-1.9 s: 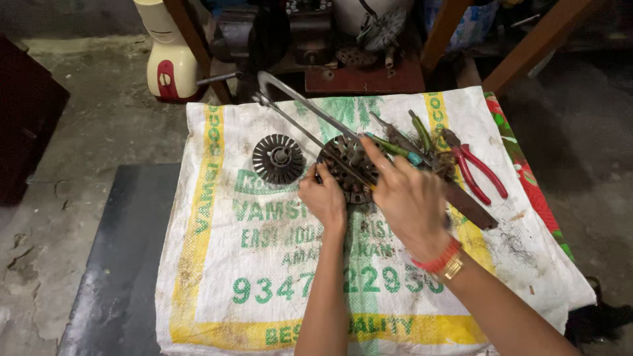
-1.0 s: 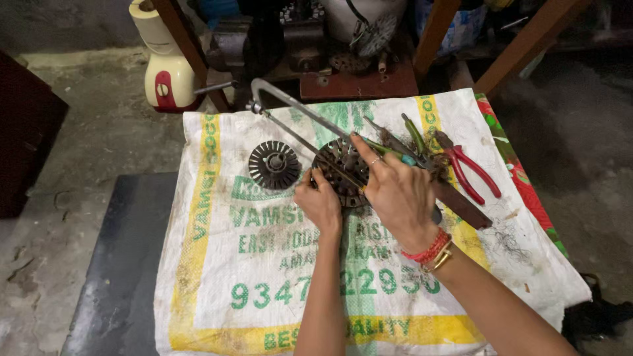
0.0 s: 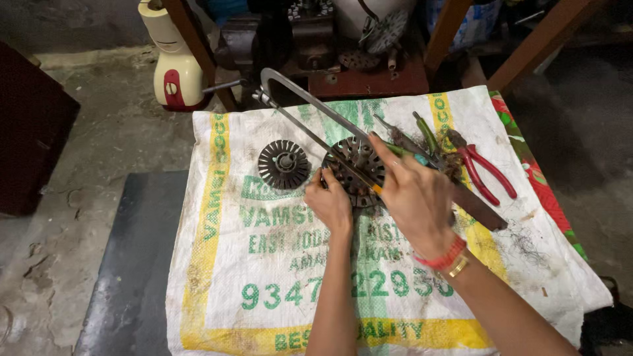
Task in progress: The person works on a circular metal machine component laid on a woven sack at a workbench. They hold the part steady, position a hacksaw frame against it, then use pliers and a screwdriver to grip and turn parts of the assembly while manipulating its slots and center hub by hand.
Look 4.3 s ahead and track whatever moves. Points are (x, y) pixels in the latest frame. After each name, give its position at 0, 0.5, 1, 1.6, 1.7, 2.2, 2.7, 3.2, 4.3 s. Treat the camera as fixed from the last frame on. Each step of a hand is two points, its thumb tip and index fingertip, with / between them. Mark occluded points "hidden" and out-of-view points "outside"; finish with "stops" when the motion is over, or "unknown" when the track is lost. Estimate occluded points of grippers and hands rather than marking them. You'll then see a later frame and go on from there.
hacksaw with grey frame and orange blade: (338, 133) (356, 147) (346, 132) (338, 130) (331, 130) (355, 148) (352, 135) (352, 137) (345, 128)
right hand: (390, 168)/(376, 136) (412, 190)/(393, 151) (396, 170)/(381, 136) (387, 166)/(373, 136) (383, 165)/(366, 129) (410, 187)/(392, 150) (403, 177)/(387, 140) (401, 173)/(389, 140) (393, 167)/(377, 131)

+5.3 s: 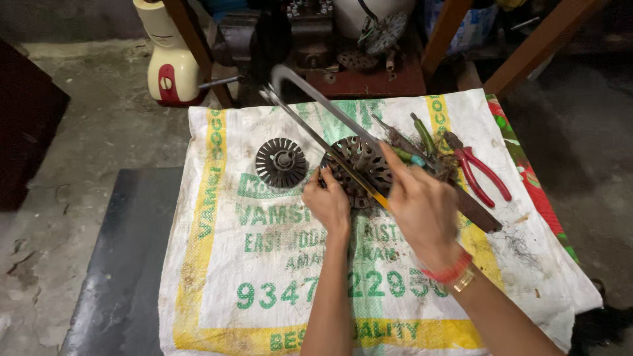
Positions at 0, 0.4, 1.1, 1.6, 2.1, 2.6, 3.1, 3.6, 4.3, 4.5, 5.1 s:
hacksaw with grey frame and orange blade: (351, 138) (355, 146) (362, 148) (341, 134) (348, 139) (370, 147) (462, 113) (469, 156) (476, 163) stops
large slotted metal stator with shaft: (357, 171) (355, 171) (352, 171) (349, 171) (350, 172) (354, 172) (356, 172) (357, 177) (357, 184) (353, 186) (349, 186)
red-handled pliers: (475, 167) (475, 167) (475, 167) (475, 167) (475, 167) (475, 167) (475, 167) (475, 167) (491, 149) (508, 130) (463, 208)
black-handled screwdriver: hidden hidden hidden hidden hidden hidden hidden (403, 183) (403, 183) (403, 183) (384, 172)
left hand: (325, 169)/(317, 168) (322, 169)/(315, 168) (320, 167)/(312, 166) (318, 167)/(310, 166) (319, 169)/(312, 168) (321, 168)/(314, 166) (322, 169)/(316, 168) (322, 175)/(317, 172) (362, 184)/(343, 141) (359, 185)/(337, 147) (354, 187)/(332, 152)
right hand: (397, 177)/(387, 144) (400, 187)/(385, 151) (401, 192)/(389, 156) (381, 167)/(368, 133) (387, 173)/(376, 142) (408, 187)/(396, 152) (493, 140)/(497, 113) (500, 157)/(497, 141) (505, 152)/(513, 143) (529, 136)/(530, 133) (391, 182)/(393, 171)

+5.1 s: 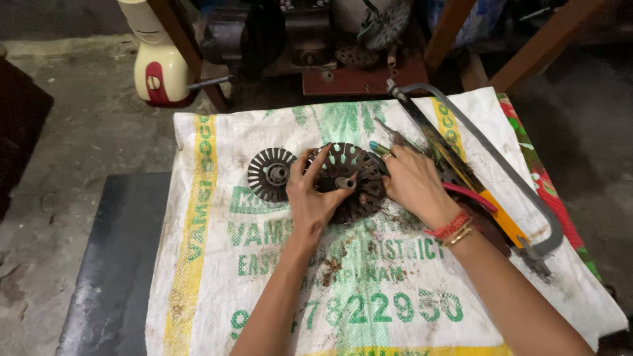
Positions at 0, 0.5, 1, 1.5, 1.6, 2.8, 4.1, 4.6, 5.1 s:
black-handled screwdriver: (381, 166) (423, 141) (390, 155) (388, 159) (397, 160) (394, 167) (415, 172) (393, 204) (394, 222)
left hand: (351, 182)/(327, 147) (335, 190)/(319, 142) (318, 178)/(327, 149) (318, 175)/(330, 151) (317, 177)/(330, 153) (316, 178)/(327, 153) (315, 178)/(328, 153) (342, 190)/(336, 164) (333, 179)/(329, 163)
right hand: (388, 177)/(390, 165) (425, 138)/(433, 118) (390, 157)/(412, 116) (395, 162)/(413, 120) (394, 162)/(412, 123) (395, 166)/(409, 133) (435, 157)/(432, 130) (386, 168)/(379, 154) (366, 197)/(364, 191)

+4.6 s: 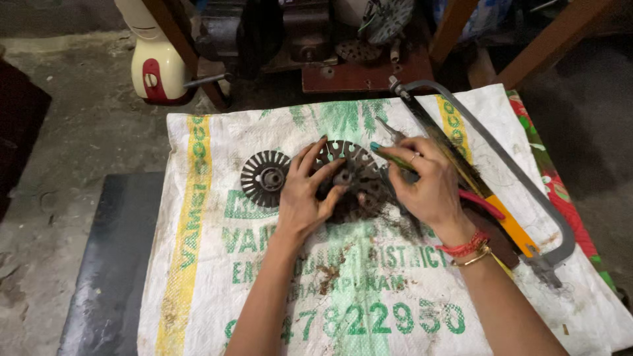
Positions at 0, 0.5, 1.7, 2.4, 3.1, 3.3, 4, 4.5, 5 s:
black-handled screwdriver: (398, 201) (398, 221) stops
left hand: (346, 186)/(341, 159) (338, 174)/(333, 158) (330, 170)/(325, 156) stops
right hand: (392, 164)/(384, 149) (370, 193)/(369, 187) (377, 206)/(370, 186) (368, 205)/(374, 197) (385, 215)/(379, 203) (381, 216)/(375, 207) (382, 208)/(377, 203) (370, 192)/(371, 182) (375, 183)/(375, 181)

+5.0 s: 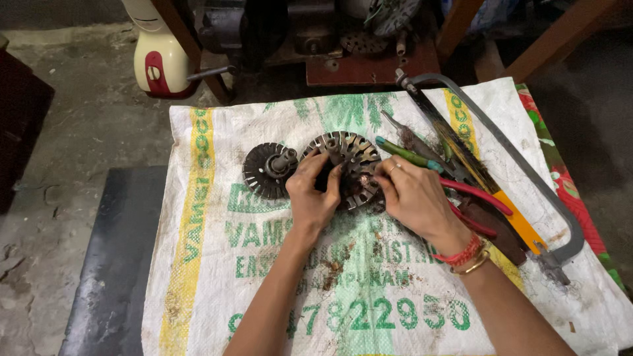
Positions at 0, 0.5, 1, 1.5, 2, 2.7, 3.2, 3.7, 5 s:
right hand: (381, 178)/(381, 176) (393, 166)/(392, 163) (390, 173)/(389, 168) (386, 171)/(389, 171) (391, 178)/(392, 176) (388, 191)/(387, 186) (386, 191)/(383, 187) (390, 202)/(386, 201) (390, 195)/(395, 199)

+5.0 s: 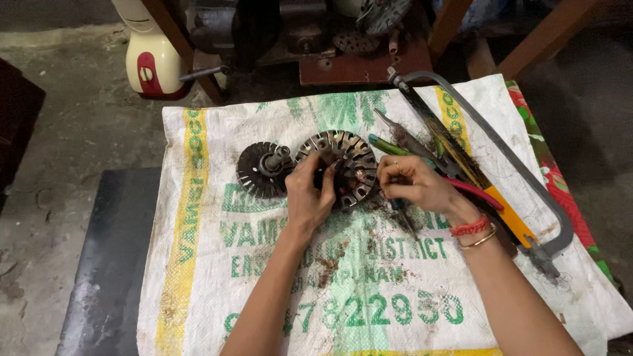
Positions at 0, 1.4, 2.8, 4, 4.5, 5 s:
right hand: (386, 193)/(391, 196) (376, 191)/(377, 191) (388, 174)/(384, 170) (386, 182)/(384, 178) (391, 164)/(388, 162) (388, 188)/(386, 184)

